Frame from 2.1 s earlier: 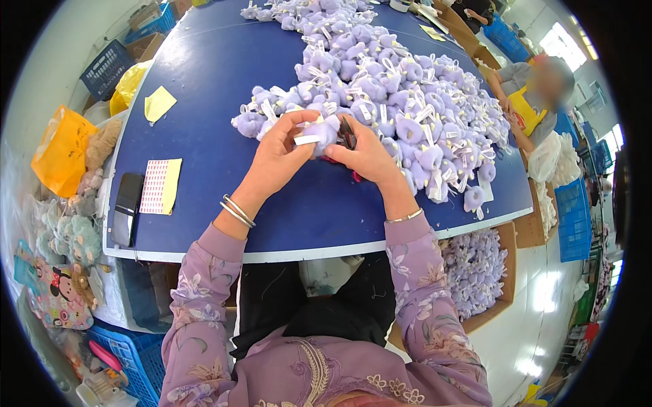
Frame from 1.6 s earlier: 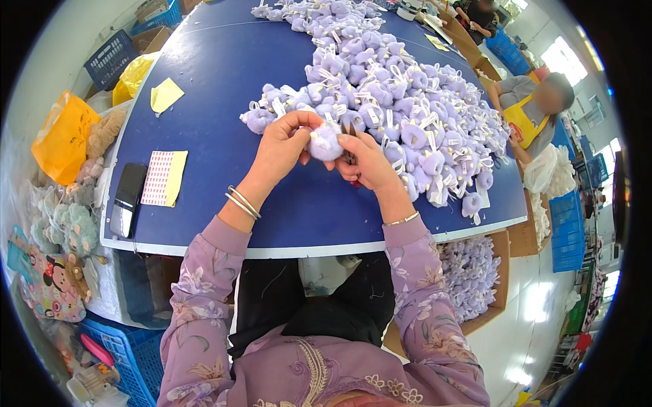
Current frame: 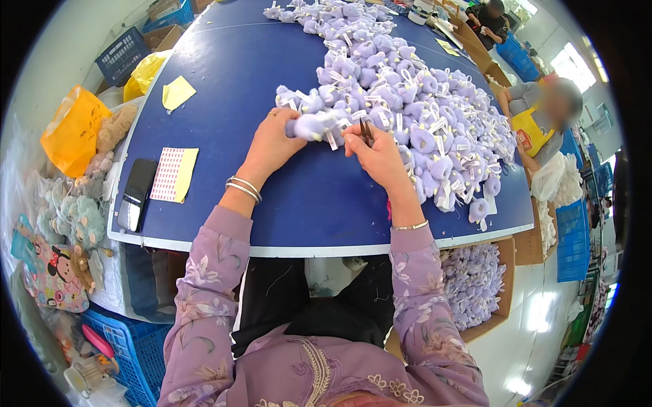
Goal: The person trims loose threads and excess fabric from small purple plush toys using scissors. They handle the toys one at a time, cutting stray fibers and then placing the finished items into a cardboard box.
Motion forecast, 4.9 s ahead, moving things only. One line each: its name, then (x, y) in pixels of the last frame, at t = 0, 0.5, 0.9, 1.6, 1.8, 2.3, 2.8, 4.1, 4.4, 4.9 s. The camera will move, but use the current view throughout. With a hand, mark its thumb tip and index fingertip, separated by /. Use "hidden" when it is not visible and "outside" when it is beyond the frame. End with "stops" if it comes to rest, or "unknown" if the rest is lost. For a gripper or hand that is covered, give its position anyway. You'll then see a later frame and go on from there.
small thread snips with pink cord: (366, 133) (351, 143) (352, 147) (408, 140) (422, 147) (346, 149) (359, 137) (368, 134) (458, 148) (364, 130)
small purple plush toy: (316, 126) (330, 163) (334, 163) (389, 120) hidden hidden hidden hidden hidden hidden
small purple plush toy: (291, 128) (310, 141) (304, 150) (317, 160) (318, 154) (318, 166) (328, 146) (331, 140) (507, 136) hidden
small purple plush toy: hidden hidden hidden hidden hidden hidden hidden (313, 104) (313, 104) (320, 133)
left hand: (303, 138)/(297, 120) (319, 141)/(320, 134) (306, 132)/(319, 127) (325, 134)/(341, 143) (317, 120)/(342, 133) (318, 128)/(337, 134) (333, 148)/(334, 140) (313, 127)/(317, 127) (304, 116)/(300, 100) (325, 146)/(324, 128)
right hand: (348, 137)/(346, 135) (336, 152)/(338, 142) (337, 153)/(341, 154) (406, 124)/(404, 139) (442, 125)/(410, 118) (332, 156)/(329, 150) (345, 140)/(347, 140) (349, 139)/(347, 142) (469, 137)/(454, 122) (351, 129)/(349, 137)

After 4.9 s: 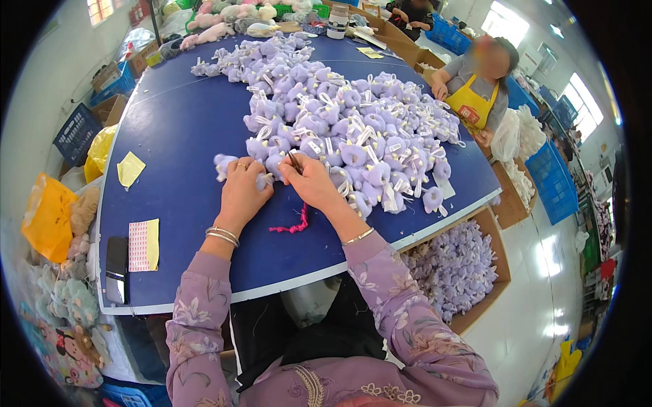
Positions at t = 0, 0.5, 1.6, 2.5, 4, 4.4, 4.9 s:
small thread snips with pink cord: (295, 163) (281, 182) (302, 164) (291, 177) (295, 172) (300, 167) (301, 165)
small purple plush toy: (259, 177) (255, 183) (256, 193) (256, 198) (259, 201) stops
small purple plush toy: hidden hidden (282, 169) (271, 171) (269, 180) (270, 183) (270, 173)
left hand: (266, 187)/(262, 171) (255, 176)/(259, 174) (251, 167)/(267, 173) (262, 174)/(261, 178) (262, 179)/(265, 174) stops
right hand: (283, 166)/(285, 174) (264, 197)/(269, 181) (285, 170)/(284, 168) (277, 186)/(273, 170) (280, 180)/(282, 177) (286, 178)/(282, 177) (284, 177)/(281, 171)

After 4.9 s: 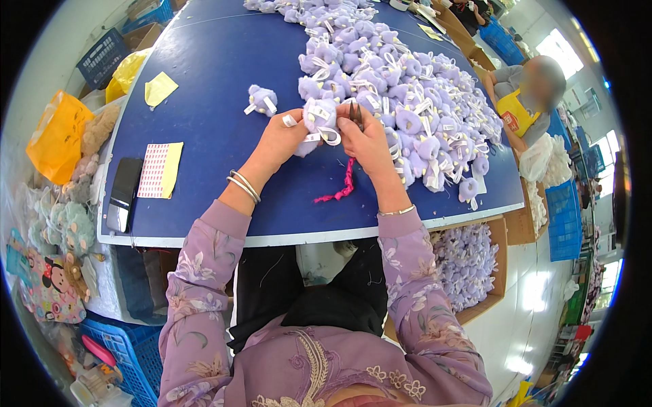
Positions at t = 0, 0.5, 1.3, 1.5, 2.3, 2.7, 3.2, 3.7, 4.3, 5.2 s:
small thread snips with pink cord: (356, 116) (427, 118) (355, 110) (359, 109) (360, 112) (369, 105) (357, 117) (345, 129) (349, 114) (348, 112)
small purple plush toy: (305, 147) (309, 133) (327, 116) (327, 119) (326, 118) hidden hidden hidden hidden hidden
small purple plush toy: (320, 117) (439, 96) hidden hidden hidden hidden hidden hidden hidden hidden
small purple plush toy: (262, 100) (262, 100) (262, 100) (262, 100) (262, 100) (262, 101) (296, 128) (301, 139) (295, 142) (297, 149)
small purple plush toy: hidden hidden hidden hidden hidden (325, 110) (321, 111) (327, 112) (301, 109) (315, 114)
left hand: (314, 123)/(321, 121) (305, 102)/(324, 117) (320, 122)/(324, 101) (324, 125)/(322, 104) (311, 107)/(316, 99) (276, 115)/(270, 92) (288, 103)/(308, 117) (301, 101)/(323, 106) (297, 107)/(299, 103) (295, 102)/(312, 113)
right hand: (335, 124)/(332, 117) (449, 118)/(420, 88) (341, 115)/(336, 118) (344, 109)/(337, 116) (349, 106)/(342, 121) (351, 106)/(341, 110) (318, 129)/(324, 106) (342, 106)/(328, 119) (325, 111)/(329, 119) (335, 115)/(335, 118)

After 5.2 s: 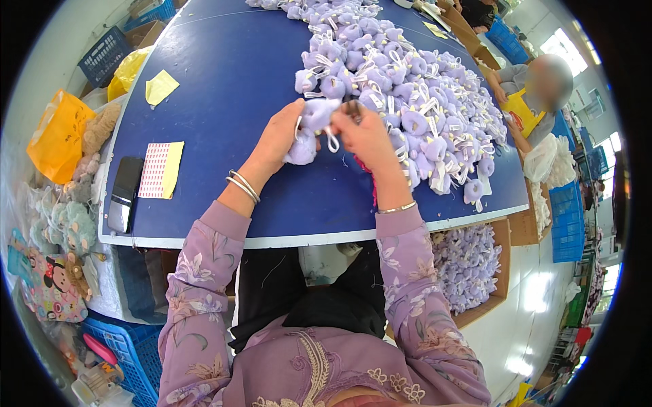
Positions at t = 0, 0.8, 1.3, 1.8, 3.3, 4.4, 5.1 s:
small thread snips with pink cord: (354, 112) (337, 128) (325, 120) (307, 123) hidden (297, 186) (352, 111)
small purple plush toy: (302, 149) (295, 128) (269, 127) (281, 130) (286, 119) hidden hidden
small purple plush toy: hidden (356, 113) (356, 113) (356, 113) (356, 113) hidden (314, 110)
small purple plush toy: hidden hidden (375, 140) (375, 140) (375, 140) (389, 147) (300, 142)
left hand: (300, 101)/(317, 112) (277, 88)/(307, 97) (252, 89)/(270, 100) (264, 89)/(283, 104) (260, 82)/(284, 97) (373, 149)/(394, 145) (302, 115)/(312, 96)
right hand: (340, 115)/(340, 118) (314, 132)/(317, 130) (306, 135)/(309, 140) (298, 140)/(301, 138) (321, 118)/(323, 138) (292, 210)/(295, 203) (337, 114)/(334, 117)

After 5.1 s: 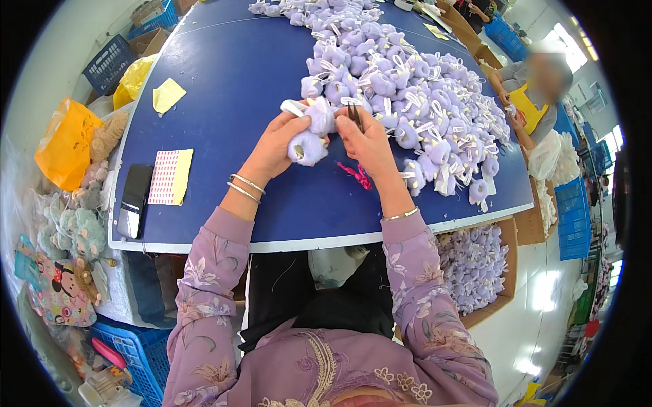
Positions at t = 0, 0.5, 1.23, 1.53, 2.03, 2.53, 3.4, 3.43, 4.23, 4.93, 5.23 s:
small thread snips with pink cord: (356, 117) (366, 116) (480, 145) (346, 136) (371, 129) (363, 137) (496, 181) (495, 182) (424, 157) (499, 145) hidden
small purple plush toy: (307, 149) (312, 152) (300, 131) (306, 133) (331, 121) (332, 125) hidden hidden hidden hidden hidden
small purple plush toy: (413, 175) (413, 175) (413, 175) (413, 175) (413, 175) (413, 175) (413, 175) (412, 179) (356, 149) (348, 150) (346, 146)
left hand: (307, 122)/(316, 103) (326, 135)/(324, 113) (289, 100)/(309, 102) (292, 105)/(312, 103) (316, 117)/(328, 115) (320, 126)/(324, 129) (400, 192)/(411, 158) (409, 197)/(423, 161) (364, 167)/(368, 137) (348, 164)/(356, 137) (355, 162)/(356, 137)
right hand: (341, 120)/(338, 123) (345, 124)/(344, 123) (483, 142)/(460, 111) (328, 142)/(328, 135) (348, 133)/(348, 130) (339, 146)/(345, 138) (502, 169)/(488, 164) (501, 170)/(488, 166) (409, 155)/(403, 156) (477, 120)/(475, 118) (478, 86)/(486, 81)

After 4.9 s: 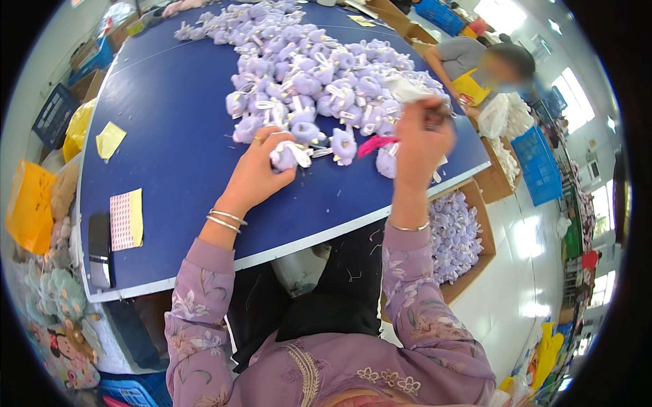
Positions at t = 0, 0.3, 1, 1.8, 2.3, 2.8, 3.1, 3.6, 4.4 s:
small thread snips with pink cord: (436, 116) hidden hidden (309, 118) (292, 131) (296, 137) (281, 142) (286, 144) (314, 139)
small purple plush toy: (288, 156) (286, 152) (266, 144) (260, 171) (254, 173) (248, 167) (248, 171) (257, 172) (273, 168)
small purple plush toy: hidden hidden hidden (273, 138) (269, 146) (269, 134) (267, 145) (265, 140) (287, 136)
left hand: (290, 169)/(292, 141) (297, 166)/(292, 141) (276, 154)/(269, 127) (275, 151)/(269, 135) (264, 158)/(266, 137) (251, 136)/(257, 131) (250, 133)/(261, 137) (266, 142)/(267, 137) (276, 136)/(282, 143)
right hand: (408, 97)/(406, 95) (409, 64)/(417, 57) (271, 155)/(277, 141) (295, 124)/(291, 131) (282, 142)/(277, 136) (282, 147)/(283, 132) (275, 159)/(277, 138) (279, 147)/(284, 149) (296, 142)/(300, 154)

